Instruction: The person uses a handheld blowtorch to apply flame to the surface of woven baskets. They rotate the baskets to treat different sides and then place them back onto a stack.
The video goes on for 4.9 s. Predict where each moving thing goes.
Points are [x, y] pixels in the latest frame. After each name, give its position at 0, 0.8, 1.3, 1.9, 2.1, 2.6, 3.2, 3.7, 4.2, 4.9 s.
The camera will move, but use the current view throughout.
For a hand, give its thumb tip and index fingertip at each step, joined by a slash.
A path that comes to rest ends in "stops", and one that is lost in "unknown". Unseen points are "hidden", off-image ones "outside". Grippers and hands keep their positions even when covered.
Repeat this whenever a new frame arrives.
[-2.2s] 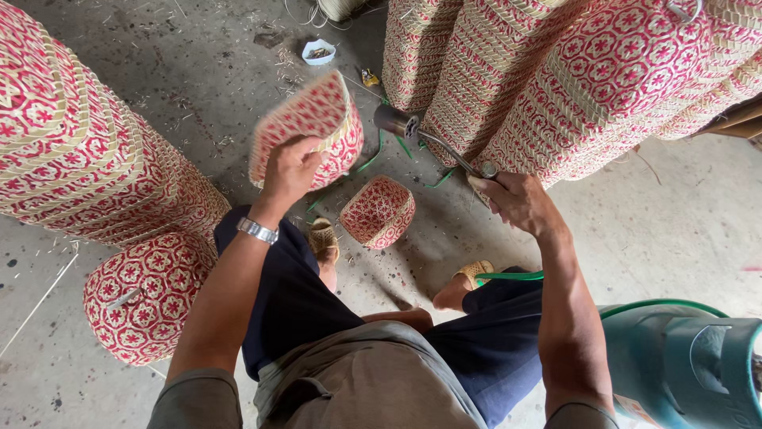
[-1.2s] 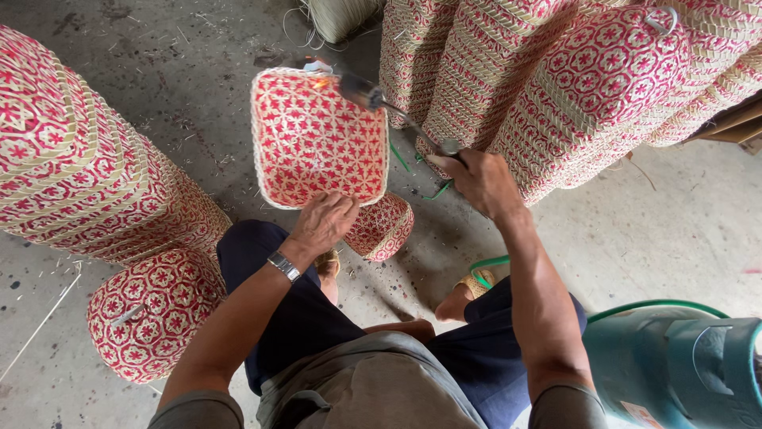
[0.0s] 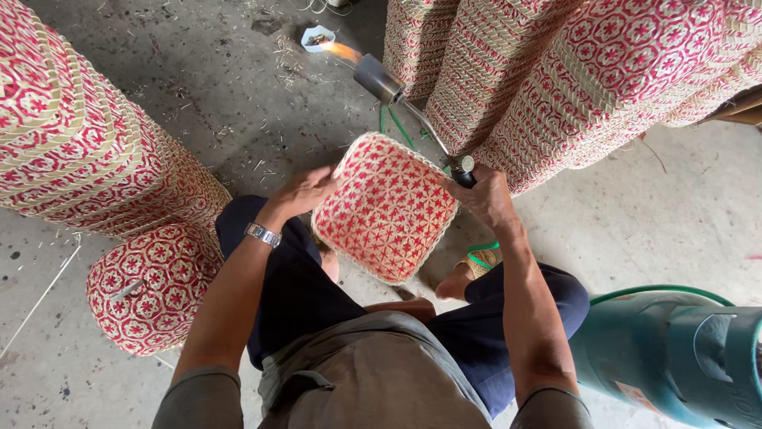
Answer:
metal gas blowtorch: [419, 117] [373, 185] [374, 181] [378, 173] [369, 160] [381, 184] [395, 140] [418, 161] [427, 156] [425, 170]
red patterned woven basket with loop handle: [385, 206] [366, 154] [341, 135] [303, 120] [317, 130] [277, 107] [299, 122] [297, 106] [320, 126] [314, 117]
left hand: [341, 179]/[331, 177] [333, 195]/[332, 186] [322, 185]/[310, 173] [307, 185]/[289, 177] [319, 192]/[301, 182] [294, 174]/[273, 167] [304, 182]/[285, 175] [287, 158]/[281, 155] [290, 158]/[284, 145] [284, 141]/[277, 126]
right hand: [443, 183]/[465, 190] [408, 223]/[417, 218] [398, 218]/[412, 213] [402, 211]/[416, 208] [384, 195]/[404, 198] [412, 222]/[422, 212] [419, 187]/[438, 191] [444, 203]/[453, 198] [448, 196]/[460, 198] [453, 210]/[458, 219]

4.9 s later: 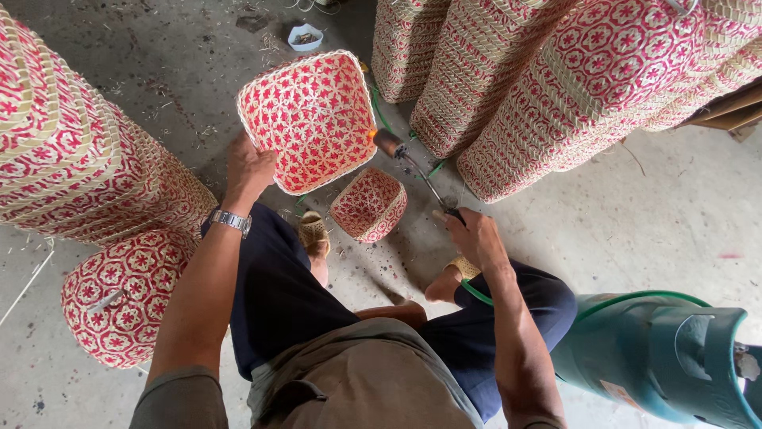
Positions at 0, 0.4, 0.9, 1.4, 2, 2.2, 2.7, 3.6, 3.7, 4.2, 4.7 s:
metal gas blowtorch: [420, 176] [401, 153] [394, 152] [403, 194] [403, 163] [399, 181] [452, 190] [463, 182] [459, 190] [456, 181] [467, 175]
red patterned woven basket with loop handle: [307, 122] [336, 132] [356, 142] [355, 146] [353, 131] [350, 128] [315, 117] [302, 97] [297, 87] [293, 91] [313, 108]
left hand: [276, 146]/[269, 130] [304, 161]/[299, 154] [318, 170]/[315, 164] [318, 169]/[312, 167] [313, 161]/[313, 153] [310, 161]/[307, 147] [259, 126]/[255, 115] [246, 90]/[247, 80] [244, 86]/[244, 74] [250, 95]/[252, 78] [252, 67]/[253, 58]
right hand: [448, 217]/[453, 225] [416, 194]/[435, 199] [409, 196]/[426, 202] [421, 223]/[436, 227] [416, 202]/[434, 203] [415, 209]/[433, 207] [481, 225]/[491, 250] [493, 229]/[492, 247] [491, 232]/[491, 250] [489, 218]/[492, 238] [503, 218]/[502, 236]

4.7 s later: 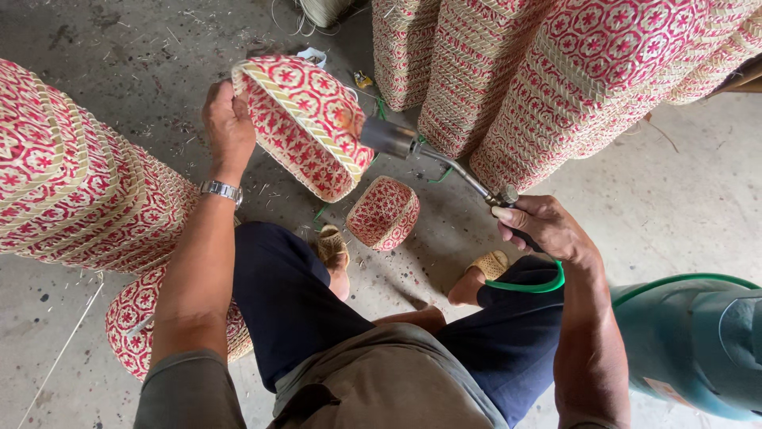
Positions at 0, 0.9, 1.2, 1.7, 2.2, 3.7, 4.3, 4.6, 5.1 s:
metal gas blowtorch: [458, 170] [428, 171] [432, 157] [448, 149] [433, 160] [400, 174] [466, 142] [454, 138] [437, 147]
red patterned woven basket with loop handle: [304, 125] [299, 129] [325, 138] [304, 152] [294, 139] [293, 131] [164, 192] [107, 300] [166, 298]
left hand: [241, 95]/[241, 87] [317, 129]/[287, 102] [294, 144]/[294, 132] [247, 146]/[250, 144] [225, 148]/[235, 147] [246, 139]/[255, 146] [60, 237]/[78, 211] [54, 356]/[64, 333] [73, 350]/[89, 351]
right hand: [499, 209]/[501, 227] [467, 205]/[480, 221] [470, 194]/[481, 209] [486, 179]/[505, 204] [478, 192]/[492, 211] [448, 205]/[468, 213] [487, 183]/[496, 207] [473, 178]/[483, 200] [459, 185]/[470, 202]

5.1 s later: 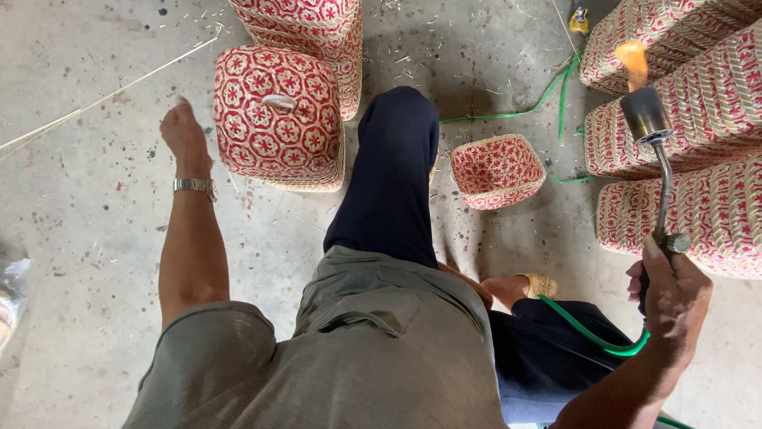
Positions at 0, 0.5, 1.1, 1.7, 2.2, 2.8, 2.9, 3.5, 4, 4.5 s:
metal gas blowtorch: [664, 191] [657, 192] [647, 194] [653, 185] [631, 170] [631, 159] [627, 159] [625, 168] [607, 181] [593, 187]
red patterned woven basket with loop handle: [277, 113] [277, 114] [272, 117] [245, 130] stops
red patterned woven basket: [498, 172] [498, 172] [498, 172] [498, 172] [498, 172] [483, 180] [484, 180] [510, 18] outside outside
left hand: [188, 97]/[196, 106] [288, 123]/[256, 76] [248, 104]/[245, 98] [248, 99]/[227, 76] [482, 184]/[474, 183] [466, 205]/[467, 208] [467, 208]/[470, 206] [474, 96]/[478, 78] [458, 87]/[457, 60] [447, 84]/[445, 61]
right hand: [650, 242]/[637, 263] [641, 243]/[629, 266] [632, 244]/[621, 261] [636, 238]/[627, 262] [615, 218]/[613, 239] [619, 206]/[617, 223] [617, 208]/[615, 222] [611, 226]/[620, 221] [588, 240]/[606, 245] [594, 246]/[603, 255]

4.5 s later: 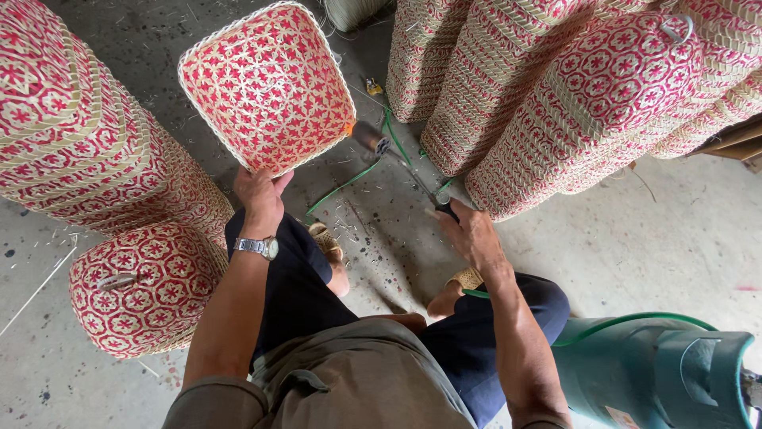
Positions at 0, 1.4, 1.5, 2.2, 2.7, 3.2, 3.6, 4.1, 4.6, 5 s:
metal gas blowtorch: [411, 175] [420, 146] [441, 154] [405, 159] [411, 178] [402, 169] [423, 152] [461, 118] [431, 125] [395, 187]
red patterned woven basket: [268, 89] [345, 141] [339, 141] [358, 145] [346, 136] [359, 136] [352, 141] [388, 180] [401, 218] [361, 163]
left hand: [272, 162]/[262, 147] [305, 181]/[297, 165] [301, 181]/[290, 163] [318, 185]/[308, 168] [315, 190]/[297, 163] [325, 191]/[305, 169] [338, 203]/[339, 191] [386, 244]/[392, 249] [349, 215]/[350, 208] [325, 205]/[331, 199]
right hand: [439, 214]/[451, 216] [440, 193]/[454, 200] [454, 196]/[466, 202] [424, 204]/[441, 199] [428, 214]/[443, 208] [412, 208]/[427, 205] [421, 207]/[438, 217] [441, 175]/[452, 187] [443, 185]/[463, 190] [435, 225]/[443, 222]

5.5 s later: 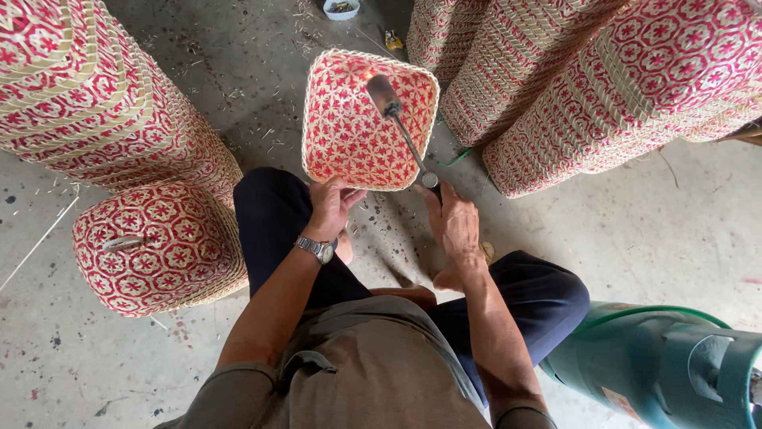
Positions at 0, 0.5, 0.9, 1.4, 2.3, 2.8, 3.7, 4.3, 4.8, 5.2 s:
metal gas blowtorch: [407, 141] [395, 129] [434, 115] [454, 120] [462, 112] [446, 151] [445, 128] [418, 142] [444, 126] [448, 168]
red patterned woven basket: [369, 120] [357, 121] [342, 103] [339, 94] [336, 81] [322, 68] [358, 77] [385, 84] [393, 93] [371, 88]
left hand: [346, 180]/[347, 165] [343, 177]/[330, 160] [319, 155]/[296, 142] [310, 145]/[288, 129] [326, 146]/[318, 127] [323, 138]/[312, 120] [340, 144]/[328, 127] [355, 148]/[342, 131] [359, 157]/[348, 138] [335, 147]/[329, 132]
right hand: [424, 192]/[437, 183] [426, 187]/[437, 184] [462, 172]/[473, 181] [477, 170]/[483, 181] [478, 166]/[486, 173] [470, 194]/[479, 192] [460, 185]/[473, 186] [444, 187]/[455, 184] [452, 175]/[464, 176] [468, 219]/[478, 228]

